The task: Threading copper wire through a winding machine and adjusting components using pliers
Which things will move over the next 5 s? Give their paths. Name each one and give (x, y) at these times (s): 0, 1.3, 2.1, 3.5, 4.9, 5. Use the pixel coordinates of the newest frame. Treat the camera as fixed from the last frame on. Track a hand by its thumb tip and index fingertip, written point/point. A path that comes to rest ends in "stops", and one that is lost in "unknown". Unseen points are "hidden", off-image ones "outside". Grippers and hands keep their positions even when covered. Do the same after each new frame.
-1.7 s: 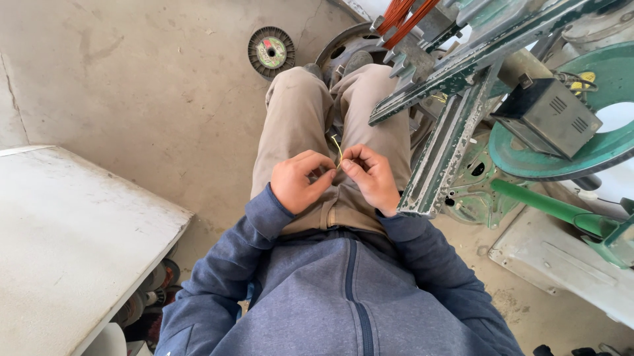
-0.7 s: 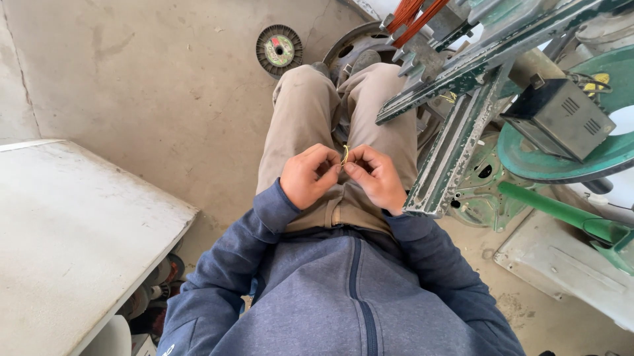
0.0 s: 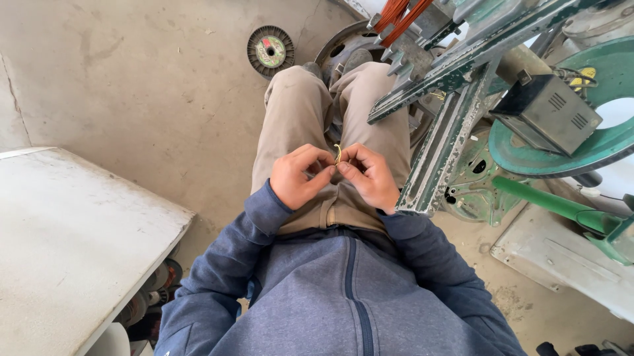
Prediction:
short yellow tie string: (338, 154) (332, 155) (336, 151) (208, 163) (325, 176) (322, 167)
left hand: (333, 168)/(331, 165) (330, 165)/(326, 168) (328, 162)/(328, 157) (230, 192)/(225, 185) (310, 163)/(314, 166) (301, 157)/(295, 145)
right hand: (337, 161)/(338, 163) (336, 162)/(336, 163) (338, 158)/(337, 158) (386, 166)/(390, 167) (343, 180)/(338, 182) (344, 175)/(341, 177)

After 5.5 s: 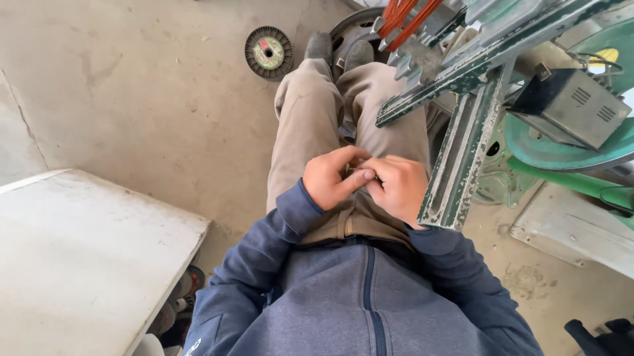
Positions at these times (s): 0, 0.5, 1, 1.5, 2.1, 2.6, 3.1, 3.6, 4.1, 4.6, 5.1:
short yellow tie string: (352, 169) (349, 13) (391, 7) (397, 2) (391, 26) (390, 18) (390, 10) (393, 9) (396, 9) (406, 22) (400, 17)
left hand: (373, 174)/(371, 155) (334, 10)/(328, 18) outside/(389, 3) outside (368, 48)/(361, 49) (391, 42)/(396, 33) (380, 15)/(383, 11) (375, 21)/(380, 19) outside (400, 28)/(395, 1) (389, 21)/(388, 14)
right hand: (363, 171)/(368, 177) (453, 165)/(463, 189) (484, 125)/(482, 125) outside/(430, 36) (421, 31)/(436, 59) (388, 41)/(388, 26) (395, 6)/(422, 27) outside (426, 37)/(438, 57) (432, 20)/(433, 54) (396, 34)/outside

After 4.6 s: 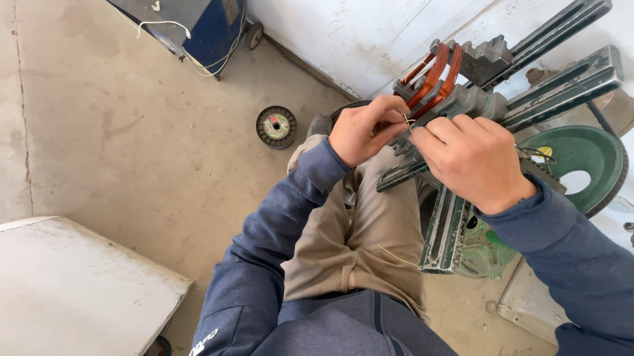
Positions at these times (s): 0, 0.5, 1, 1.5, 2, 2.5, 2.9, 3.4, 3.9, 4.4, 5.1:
short yellow tie string: (408, 122) (403, 118) (401, 117) (398, 116) (396, 115) (389, 115) stops
short yellow tie string: (397, 256) (397, 256) (397, 256) (397, 256) (397, 256) (397, 256) (414, 262) (392, 224) hidden hidden hidden
left hand: (404, 125)/(402, 109) (397, 120)/(397, 116) (391, 113)/(390, 106) (390, 127)/(396, 128) (380, 105)/(376, 101) (375, 202)/(373, 195) (424, 250)/(424, 243) (395, 219)/(390, 217) (413, 116)/(411, 116) (421, 113)/(423, 114) (424, 107)/(421, 114)
right hand: (428, 123)/(429, 143) (403, 129)/(413, 109) (406, 113)/(410, 119) (405, 111)/(403, 111) (422, 129)/(426, 138) (460, 249)/(459, 246) (424, 266)/(427, 261) (406, 219)/(415, 224) (408, 186)/(416, 154) (415, 140)/(412, 114) (422, 122)/(402, 119)

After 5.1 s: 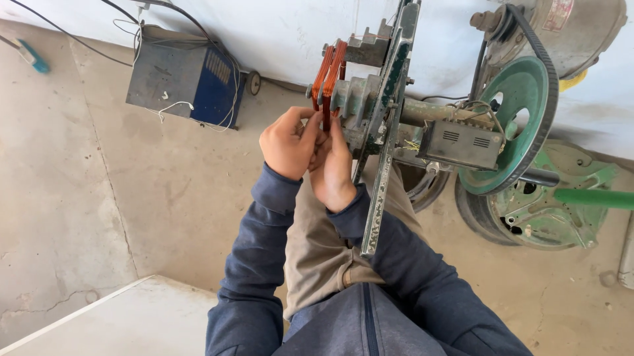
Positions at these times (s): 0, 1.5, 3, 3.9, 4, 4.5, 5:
short yellow tie string: hidden (323, 164) (323, 128) (320, 127) (319, 127) (302, 132) (296, 127)
left hand: (315, 112)/(315, 118) (303, 177)/(308, 167) (307, 143)/(303, 151) (308, 136)/(318, 138) (309, 136)/(315, 139) (306, 141)/(311, 144) (307, 136)/(307, 131)
right hand: (335, 122)/(318, 125) (315, 169)/(309, 168) (342, 138)/(334, 135) (310, 316)/(299, 314) (336, 338)/(312, 326) (294, 117)/(319, 130) (300, 127)/(318, 135)

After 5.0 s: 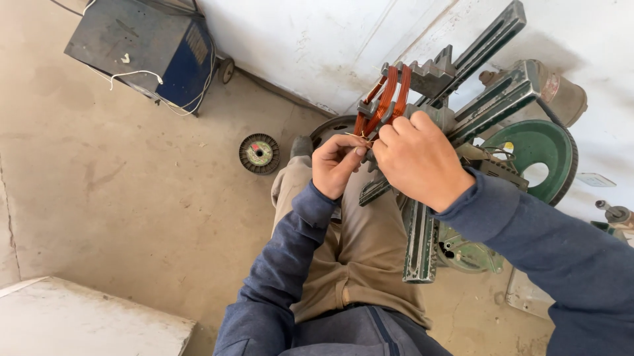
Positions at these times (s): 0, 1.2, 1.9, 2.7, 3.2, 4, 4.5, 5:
short yellow tie string: (359, 137) (352, 138) (375, 141) (382, 143) (373, 153) (373, 152) (373, 152) (362, 152)
left hand: (364, 148)/(363, 143) (365, 150)/(370, 150) (351, 135)/(351, 133) (375, 148)/(365, 127) (375, 150)/(375, 145) (367, 154)/(370, 156) (372, 156)/(378, 156) (364, 161)/(363, 151)
right hand: (378, 140)/(392, 151) (377, 132)/(367, 130) (397, 140)/(408, 153) (397, 138)/(415, 148) (383, 153)/(385, 145) (374, 130)/(381, 141) (384, 136)/(396, 146) (372, 160)/(391, 158)

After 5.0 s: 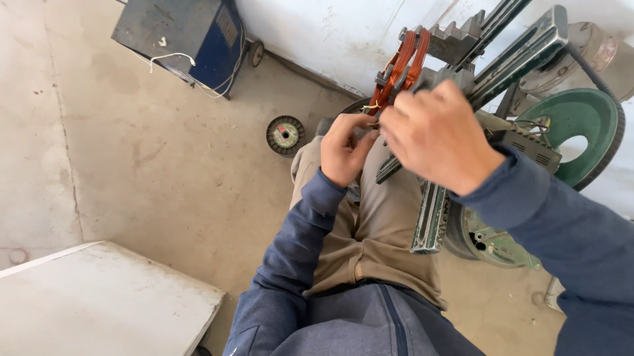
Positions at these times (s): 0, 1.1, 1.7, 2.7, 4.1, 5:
winding form with copper coils: (432, 71) (430, 82) (417, 84) (414, 81) (424, 89) (425, 90)
green pulley wheel with crank: (567, 138) (572, 150) (564, 148) (565, 137) (558, 150) (558, 150)
dark-handled pliers: hidden hidden hidden hidden (403, 242) (375, 153)
left hand: (374, 132)/(373, 121) (387, 127)/(363, 122) (375, 124)/(364, 127) (369, 117)/(364, 91) (388, 128)/(374, 98) (362, 124)/(370, 137)
right hand: (379, 128)/(398, 127) (573, 192)/(561, 176) (566, 204)/(554, 195) (608, 181)/(603, 176) (390, 239)/(385, 232) (358, 166)/(358, 150)

